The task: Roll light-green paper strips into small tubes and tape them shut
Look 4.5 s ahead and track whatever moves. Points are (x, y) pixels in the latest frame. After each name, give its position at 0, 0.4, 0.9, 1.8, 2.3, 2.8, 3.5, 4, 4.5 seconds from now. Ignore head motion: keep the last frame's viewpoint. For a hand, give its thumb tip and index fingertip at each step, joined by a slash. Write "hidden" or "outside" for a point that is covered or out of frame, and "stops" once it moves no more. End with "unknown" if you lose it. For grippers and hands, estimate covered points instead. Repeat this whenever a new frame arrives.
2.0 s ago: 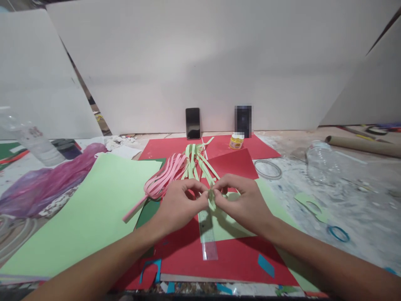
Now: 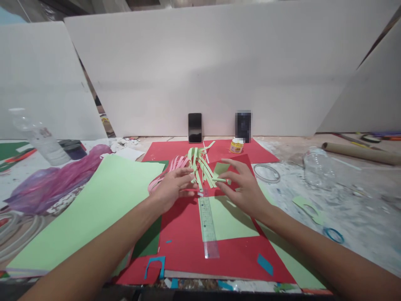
wide light-green paper strip: (221, 173) (215, 180) (214, 181) (210, 188) (212, 187) (209, 186) (210, 189) (211, 185) (210, 185)
left hand: (197, 175)/(194, 172) (213, 187)/(211, 186) (212, 185)/(213, 181) (203, 190)/(211, 180) (210, 194)/(215, 182) (211, 188)/(213, 184) (207, 189)/(212, 189) (213, 188)/(212, 183) (211, 188)/(211, 184)
right hand: (219, 182)/(218, 183) (215, 188)/(213, 188) (214, 189)/(213, 184) (209, 194)/(204, 191) (210, 193)/(208, 200) (212, 186)/(212, 186) (212, 190)/(210, 187) (212, 189)/(213, 185) (211, 187)/(213, 189)

